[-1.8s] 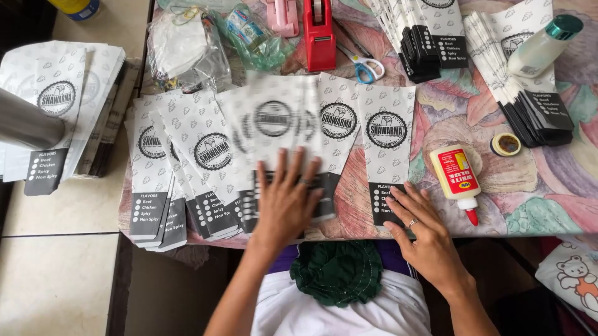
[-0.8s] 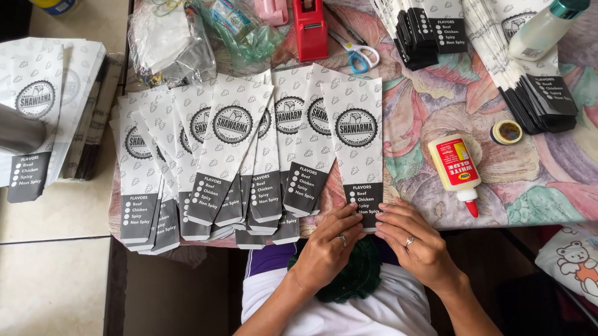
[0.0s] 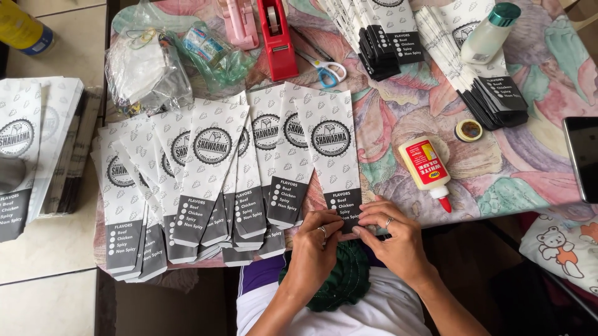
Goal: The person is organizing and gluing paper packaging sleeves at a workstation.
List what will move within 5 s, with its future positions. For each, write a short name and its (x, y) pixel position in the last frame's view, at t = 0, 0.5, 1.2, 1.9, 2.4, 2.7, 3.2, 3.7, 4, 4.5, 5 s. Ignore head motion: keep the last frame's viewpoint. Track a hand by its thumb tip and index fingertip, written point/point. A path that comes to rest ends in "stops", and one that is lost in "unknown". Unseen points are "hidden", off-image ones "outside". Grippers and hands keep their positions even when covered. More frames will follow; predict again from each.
shawarma paper sleeve: (334, 161) (363, 160) (422, 146) stops
shawarma paper sleeve: (294, 155) (294, 155) (294, 155) (339, 158) (341, 162) (342, 162) (342, 162) (362, 156) (383, 151) stops
shawarma paper sleeve: (264, 154) (264, 154) (264, 154) (264, 154) (264, 154) (264, 154) (264, 154) (264, 154) (264, 154) (273, 156) (335, 160)
white glue bottle with red cap: (424, 166) (428, 168) (508, 173) stops
left hand: (338, 228)/(344, 222) (361, 227)/(369, 209) (393, 209)/(401, 187) (351, 209)/(347, 197) (349, 239)/(346, 231) (347, 230)/(346, 230) (338, 225)/(347, 223) (372, 215)/(384, 199) (396, 213)/(407, 195) (292, 203)/(309, 173) (349, 212)/(349, 195)
right hand: (354, 226)/(359, 224) (421, 194)/(437, 186) (486, 200)/(491, 187) (365, 229)/(366, 227) (360, 236)/(359, 233) (358, 230)/(360, 229) (367, 226)/(361, 225) (430, 210)/(431, 195) (432, 207)/(433, 193) (435, 209)/(440, 195) (371, 222)/(368, 207)

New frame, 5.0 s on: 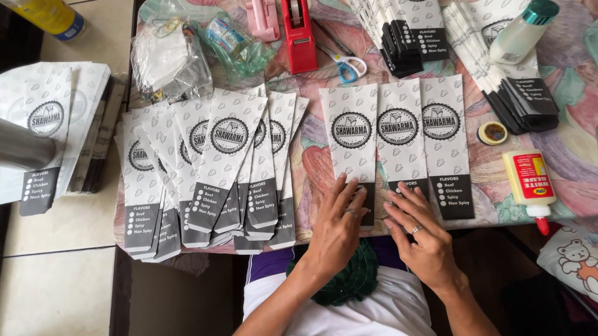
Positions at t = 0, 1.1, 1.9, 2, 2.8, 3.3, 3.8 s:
shawarma paper sleeve: (352, 155) (354, 156) (363, 157) (366, 157) stops
shawarma paper sleeve: hidden hidden hidden hidden (275, 162) (324, 164) (328, 164)
left hand: (363, 208)/(364, 191) (357, 224)/(354, 225) (356, 225)/(371, 208) (364, 225)/(376, 208) (268, 214)/(280, 174) (323, 210)/(346, 177) (348, 200)/(336, 173)
right hand: (386, 220)/(384, 204) (369, 224)/(372, 226) (417, 220)/(415, 204) (415, 222)/(415, 205) (375, 227)/(371, 210) stops

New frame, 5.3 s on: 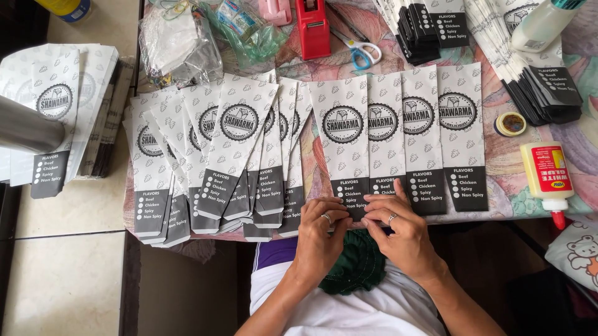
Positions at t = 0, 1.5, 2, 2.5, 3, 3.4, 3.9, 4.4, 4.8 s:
shawarma paper sleeve: hidden hidden (255, 166) (284, 154) (306, 155) stops
fanned pile of shawarma sleeves: (218, 159) (177, 166) (170, 167) stops
left hand: (350, 216)/(348, 218) (230, 163)/(222, 135) (265, 167)/(278, 136) (269, 171)/(287, 153) (315, 172)/(309, 150) (311, 217)/(307, 212) (308, 230)/(307, 222) (300, 221)/(307, 217) (295, 217)/(304, 213)
right hand: (364, 216)/(367, 221) (357, 219)/(356, 216) (357, 220)/(352, 214) (358, 221)/(348, 211) (362, 220)/(348, 208) (341, 230)/(336, 219) (322, 226)/(320, 222) (323, 218)/(324, 222) (322, 219)/(321, 221)

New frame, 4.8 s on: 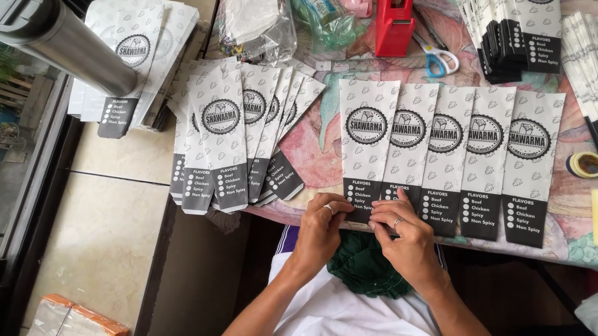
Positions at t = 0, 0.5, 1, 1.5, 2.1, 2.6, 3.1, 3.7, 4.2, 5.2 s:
shawarma paper sleeve: hidden hidden hidden hidden (220, 147) (244, 153) (322, 147) stops
fanned pile of shawarma sleeves: (231, 136) (229, 134) (226, 132) (218, 130) (214, 127) (221, 129) stops
left hand: (342, 212)/(352, 210) (276, 162)/(251, 127) (298, 165)/(256, 119) (250, 172)/(231, 117) (251, 128)/(252, 112) (259, 157)/(265, 137) (339, 149)/(338, 120) (320, 223)/(318, 209) (316, 213)/(319, 209) (315, 207)/(327, 201)
right hand: (371, 219)/(371, 221) (368, 221)/(368, 220) (368, 221)/(369, 221) (369, 221)/(370, 222) (369, 220)/(370, 221) (367, 223)/(365, 216) (368, 223)/(364, 216) (329, 222)/(329, 210) (325, 215)/(328, 214) (346, 211)/(341, 204)

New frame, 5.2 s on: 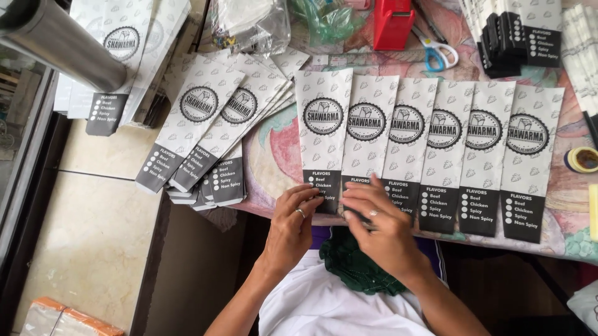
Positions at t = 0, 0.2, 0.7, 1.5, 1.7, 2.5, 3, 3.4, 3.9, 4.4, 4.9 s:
shawarma paper sleeve: hidden hidden hidden hidden hidden (205, 128) (287, 141) stops
fanned pile of shawarma sleeves: (216, 128) (216, 128) (216, 128) (209, 126) (208, 122) (201, 122) (194, 121) stops
left hand: (312, 206)/(324, 199) (320, 215)/(339, 194) (353, 211)/(364, 194) (256, 126)/(224, 84) (258, 106)/(229, 71) (229, 138)/(207, 119) (272, 156)/(289, 150) (286, 144)/(290, 123) (275, 215)/(273, 204) (267, 207)/(271, 201) (272, 200)/(270, 198)
right hand: (344, 210)/(339, 203) (377, 214)/(379, 201) (378, 216)/(380, 200) (338, 220)/(337, 196) (339, 221)/(338, 197) (338, 219)/(337, 196) (340, 219)/(338, 196) (340, 220)/(341, 194) (305, 220)/(302, 204) (281, 211)/(285, 207) (283, 202)/(290, 203)

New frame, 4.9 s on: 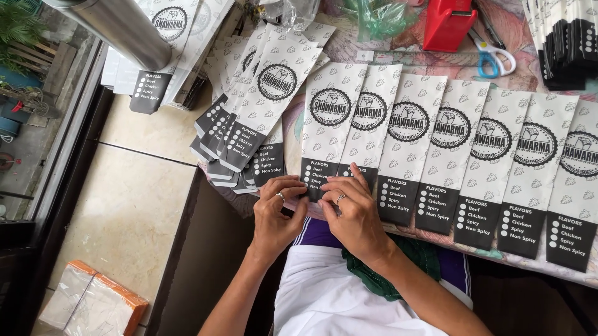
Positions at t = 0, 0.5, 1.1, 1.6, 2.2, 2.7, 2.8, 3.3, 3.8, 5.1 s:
shawarma paper sleeve: (264, 105) (264, 105) (258, 103) (282, 111) (291, 120) (289, 122) (288, 123) (288, 124) (288, 124) (375, 134)
left hand: (308, 196)/(306, 193) (285, 182)/(299, 184) (246, 149)/(244, 126) (272, 141)/(268, 146) (287, 169)/(285, 155) (270, 196)/(274, 186) (268, 195)/(270, 185) (263, 188)/(266, 185) (275, 186)/(265, 184) (521, 232)/(545, 202)
right hand: (318, 199)/(325, 201) (321, 200)/(324, 201) (322, 200)/(325, 200) (321, 201)/(324, 202) (322, 199)/(318, 197) (279, 193)/(284, 188) (277, 194)/(282, 188) (278, 193)/(283, 193) (283, 190)/(287, 191) outside

